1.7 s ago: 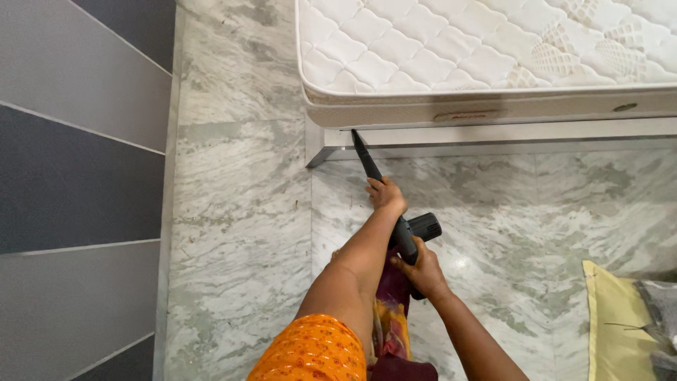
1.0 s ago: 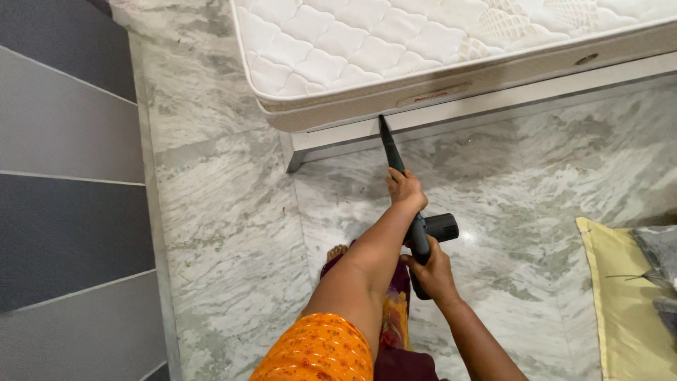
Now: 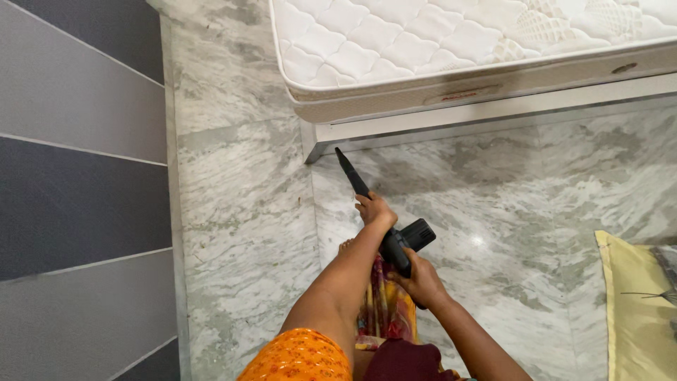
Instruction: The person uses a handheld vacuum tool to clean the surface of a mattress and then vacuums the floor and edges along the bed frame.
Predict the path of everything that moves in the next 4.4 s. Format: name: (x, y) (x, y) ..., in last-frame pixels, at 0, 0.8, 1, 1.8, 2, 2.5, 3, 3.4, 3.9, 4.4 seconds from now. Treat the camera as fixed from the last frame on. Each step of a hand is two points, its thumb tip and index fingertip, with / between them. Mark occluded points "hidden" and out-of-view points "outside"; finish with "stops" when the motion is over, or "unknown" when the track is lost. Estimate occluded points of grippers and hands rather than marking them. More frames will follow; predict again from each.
black handheld vacuum: (392, 235) (371, 230) (367, 231) (368, 197) (368, 189) (384, 176) (383, 160) (386, 135) (376, 121) (348, 102)
left hand: (388, 213)/(367, 190) (374, 209)/(357, 182) (371, 209)/(353, 181) (377, 164)/(357, 134) (375, 155)/(353, 125) (393, 136)/(376, 108) (391, 125)/(371, 96) (394, 109)/(372, 72) (384, 97)/(368, 69) (365, 82)/(359, 53)
right hand: (389, 277)/(400, 246) (364, 271)/(376, 246) (353, 272)/(369, 245) (350, 243)/(368, 216) (347, 237)/(367, 209) (358, 220)/(379, 194) (360, 198)/(376, 175) (368, 168)/(387, 147) (358, 148)/(378, 125) (317, 122)/(344, 103)

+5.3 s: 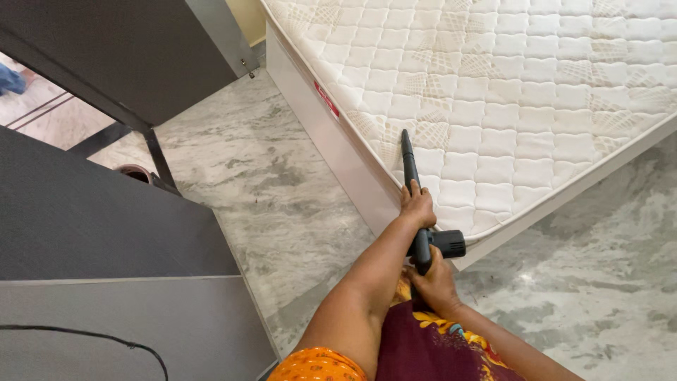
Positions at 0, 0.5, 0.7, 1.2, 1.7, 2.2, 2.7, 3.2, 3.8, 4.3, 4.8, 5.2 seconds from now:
black handheld vacuum: (422, 238) (396, 221) (394, 216) (403, 199) (407, 196) (411, 183) (398, 171) (390, 155) (386, 141) (388, 133) (398, 117) (393, 107)
left hand: (428, 215)/(421, 188) (403, 201)/(400, 175) (401, 197)/(399, 171) (415, 182)/(416, 157) (422, 180)/(425, 159) (424, 166)/(425, 147) (413, 156)/(415, 137) (406, 140)/(408, 122) (402, 131)/(406, 113) (404, 122)/(406, 104) (413, 106)/(415, 88) (406, 93)/(403, 78)
right hand: (406, 268)/(421, 251) (377, 245)/(392, 229) (376, 237)/(391, 221) (378, 218)/(397, 207) (379, 206)/(394, 198) (383, 194)/(399, 186) (370, 178)/(385, 173) (363, 165)/(379, 156) (358, 147)/(373, 137) (359, 139)/(374, 129) (371, 124)/(384, 114) (371, 116)/(383, 105)

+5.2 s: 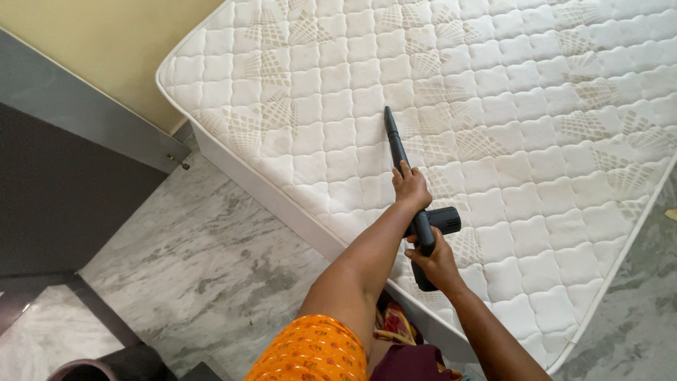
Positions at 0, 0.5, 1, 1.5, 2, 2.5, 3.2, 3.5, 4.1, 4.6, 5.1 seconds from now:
black handheld vacuum: (420, 220) (401, 218) (373, 207) (354, 199) (328, 195) (298, 184) (253, 159) (247, 147) (249, 184) (256, 219) (272, 223)
left hand: (422, 191)/(411, 169) (399, 190)/(387, 169) (367, 182)/(351, 165) (345, 175)/(327, 160) (319, 172)/(300, 159) (291, 163)/(273, 149) (248, 141)/(231, 130) (243, 129)/(229, 120) (250, 162)/(233, 148) (265, 198)/(246, 183) (282, 204)/(265, 188)
right hand: (407, 251)/(416, 233) (392, 252)/(398, 231) (369, 243)/(372, 222) (355, 233)/(357, 213) (329, 229)/(327, 208) (297, 218)/(295, 198) (250, 188)/(247, 167) (236, 172)/(237, 156) (233, 214)/(236, 194) (243, 251)/(251, 226) (259, 250)/(268, 225)

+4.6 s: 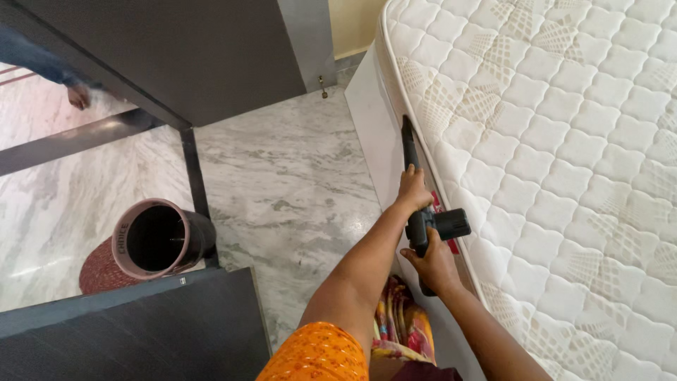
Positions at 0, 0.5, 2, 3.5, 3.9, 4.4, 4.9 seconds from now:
black handheld vacuum: (419, 220) (417, 227) (391, 164) (381, 245) (386, 268) (388, 289) (372, 329)
left hand: (430, 201)/(419, 171) (428, 211)/(420, 183) (398, 147)/(393, 127) (393, 228)/(390, 200) (399, 249)/(397, 221) (401, 269)/(401, 239) (388, 305)/(389, 272)
right hand: (403, 251)/(423, 231) (402, 252)/(424, 233) (375, 180)/(391, 165) (361, 271)/(382, 255) (365, 297)/(389, 281) (368, 323)/(389, 306) (348, 367)/(371, 351)

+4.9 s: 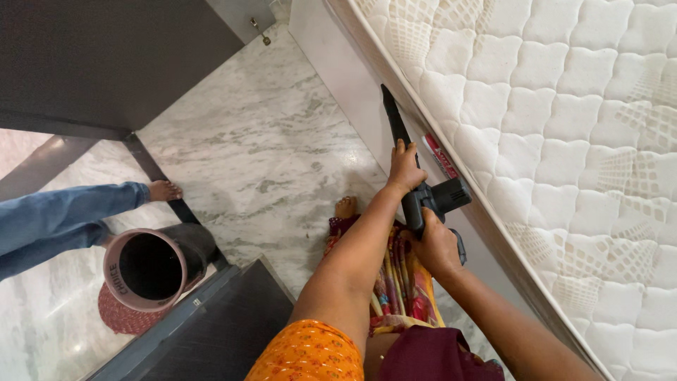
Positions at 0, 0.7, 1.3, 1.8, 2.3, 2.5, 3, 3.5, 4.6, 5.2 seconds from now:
black handheld vacuum: (416, 196) (434, 233) (445, 261) (436, 239) (410, 181) (409, 185) (396, 236) (390, 298) outside outside
left hand: (423, 173)/(413, 142) (441, 209)/(433, 176) (453, 237)/(446, 204) (444, 215)/(438, 184) (418, 162)/(413, 131) (416, 167)/(410, 136) (405, 215)/(401, 183) (403, 271)/(403, 239) (357, 357)/(365, 325) outside/(372, 369)
right hand: (406, 232)/(423, 211) (424, 274)/(442, 252) (435, 300)/(453, 279) (429, 273)/(447, 253) (400, 212)/(417, 195) (399, 219)/(416, 200) (385, 275)/(401, 255) (374, 346)/(396, 322) outside outside

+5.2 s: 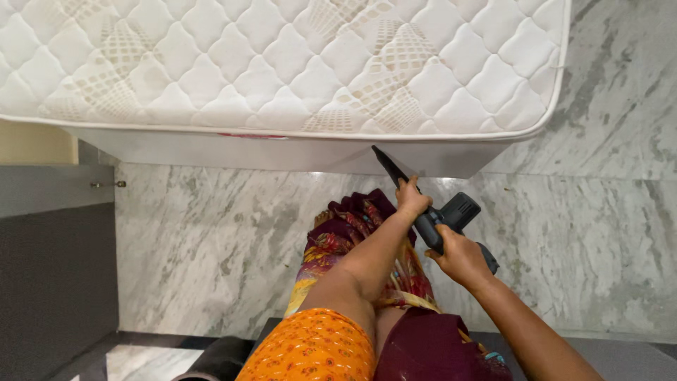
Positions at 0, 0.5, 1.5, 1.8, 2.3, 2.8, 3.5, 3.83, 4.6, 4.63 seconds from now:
black handheld vacuum: (425, 219) (449, 231) (558, 251) (582, 237) (558, 152) (502, 95) (475, 18) outside outside outside
left hand: (430, 201)/(415, 174) (455, 211)/(449, 183) (574, 236)/(570, 187) (595, 218)/(596, 162) (558, 128)/(554, 88) (501, 74)/(498, 36) (472, 3)/outside outside outside outside
right hand: (426, 253)/(437, 227) (441, 262)/(460, 242) (539, 287)/(562, 269) (557, 279)/(581, 257) (557, 192)/(569, 168) (503, 134)/(515, 109) (474, 49)/(484, 24) (460, 1)/outside outside outside

